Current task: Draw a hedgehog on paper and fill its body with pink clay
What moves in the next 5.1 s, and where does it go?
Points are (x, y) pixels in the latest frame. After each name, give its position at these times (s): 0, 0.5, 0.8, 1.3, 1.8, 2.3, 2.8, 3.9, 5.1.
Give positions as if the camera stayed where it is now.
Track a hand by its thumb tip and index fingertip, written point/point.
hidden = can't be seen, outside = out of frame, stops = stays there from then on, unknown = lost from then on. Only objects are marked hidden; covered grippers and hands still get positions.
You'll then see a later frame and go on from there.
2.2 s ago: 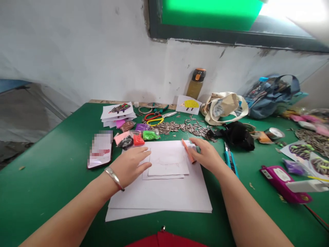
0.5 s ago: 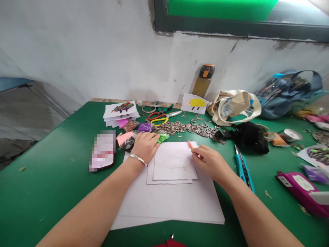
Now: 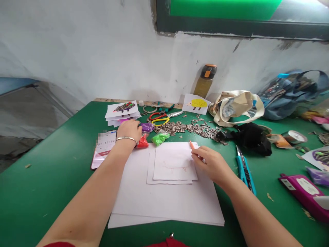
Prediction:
bag of purple clay: (148, 127) (152, 124) (155, 121) (173, 158) (172, 158) (172, 160) (172, 163) (173, 153) (151, 131)
bag of pink clay: (124, 138) (124, 138) (124, 138) (124, 138) (124, 138) (124, 138) (124, 138) (124, 138) (128, 132)
right hand: (194, 155)/(192, 158) (195, 154)/(193, 158) (195, 154)/(191, 156) (181, 149)/(182, 164) (179, 151)/(180, 165) (180, 150)/(182, 165) (172, 157)/(178, 165) (178, 150)/(181, 158) (177, 156)/(171, 149)

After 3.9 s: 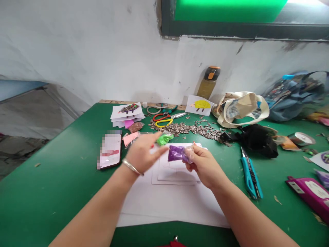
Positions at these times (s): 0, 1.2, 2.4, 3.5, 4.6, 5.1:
bag of purple clay: (180, 154) (157, 132) stops
bag of pink clay: (130, 139) (134, 132) (173, 153) (173, 163) (174, 162) (172, 161)
left hand: (166, 149)/(162, 135) (134, 134)/(133, 127) (180, 160)/(176, 159) (179, 149)/(175, 164) (178, 148)/(171, 165) (173, 143)/(173, 163)
right hand: (184, 150)/(187, 159) (183, 156)/(177, 150) (181, 156)/(181, 157) (186, 158)/(175, 155) (185, 159)/(176, 151) (183, 160)/(175, 151)

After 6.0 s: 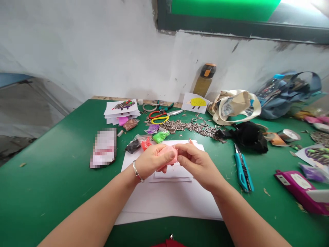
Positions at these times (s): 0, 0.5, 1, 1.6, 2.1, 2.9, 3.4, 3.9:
small piece of pink clay: hidden hidden hidden (177, 157) (177, 157) (183, 157) (183, 158) (183, 160)
left hand: (178, 153)/(172, 160) (177, 151)/(171, 162) (180, 153)/(168, 166) (178, 150)/(170, 162) (177, 149)/(171, 160) (183, 158)/(175, 160) (181, 159)/(176, 160) (179, 162)/(174, 161)
right hand: (177, 157)/(171, 149) (176, 159)/(172, 149) (173, 166)/(174, 161) (173, 162)/(174, 164) (174, 161)/(174, 160) (176, 159)/(179, 160) (178, 161)/(179, 164) (181, 161)/(184, 159)

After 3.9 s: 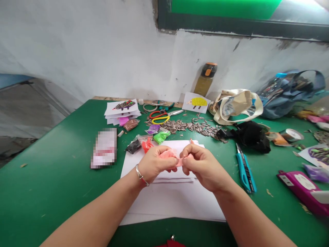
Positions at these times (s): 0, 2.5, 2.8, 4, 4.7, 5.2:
bag of pink clay: (168, 155) (146, 135) stops
small piece of pink clay: (185, 160) hidden hidden hidden (157, 143) (159, 147)
orange pencil: (192, 142) (192, 142) hidden hidden (200, 153) (198, 147)
left hand: (180, 162)/(176, 161) (166, 142)/(187, 142) (166, 142)/(193, 144) (170, 143)/(197, 155) (157, 134)/(161, 138) (162, 138)/(161, 147)
right hand: (182, 161)/(186, 160) (147, 204)/(157, 155) (165, 173)/(173, 141) (171, 161)/(173, 137) (196, 144)/(201, 144) (197, 145)/(200, 151)

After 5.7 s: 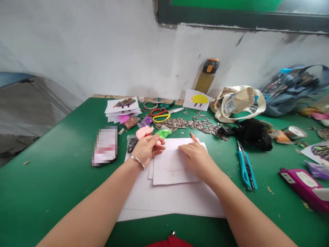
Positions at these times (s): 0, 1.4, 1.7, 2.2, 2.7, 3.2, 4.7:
small paper with hedgehog sketch: (175, 167) (176, 165) (174, 166) (175, 164) (176, 164) (176, 163) (176, 160)
left hand: (162, 136)/(160, 144) (162, 136)/(158, 140) (164, 138)/(161, 143) (168, 139)/(164, 146) (171, 143)/(165, 149) (169, 143)/(165, 148) (167, 141)/(163, 146)
right hand: (190, 154)/(180, 157) (173, 182)/(166, 149) (170, 185)/(164, 149) (204, 163)/(198, 158) (197, 166)/(194, 157) (192, 179)/(181, 157) (187, 176)/(179, 145)

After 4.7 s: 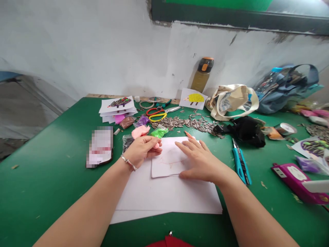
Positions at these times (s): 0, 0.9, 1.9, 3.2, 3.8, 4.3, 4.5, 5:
small piece of pink clay: (157, 145) hidden (171, 152) (175, 155) (174, 154) (176, 158) (178, 158) (178, 151)
small paper with hedgehog sketch: (172, 159) (171, 167) stops
left hand: (163, 140)/(160, 145) (180, 152)/(178, 158) (174, 143)/(175, 156) (177, 149)/(175, 153) (178, 150)/(175, 153) (180, 154)/(177, 158) (182, 157)/(179, 160) (177, 151)/(176, 156)
right hand: (183, 174)/(176, 144) (172, 158)/(168, 153) (170, 155)/(166, 152) (176, 150)/(175, 158) (173, 151)/(177, 160) (175, 151)/(176, 156) (177, 150)/(178, 157) (171, 153)/(178, 163)

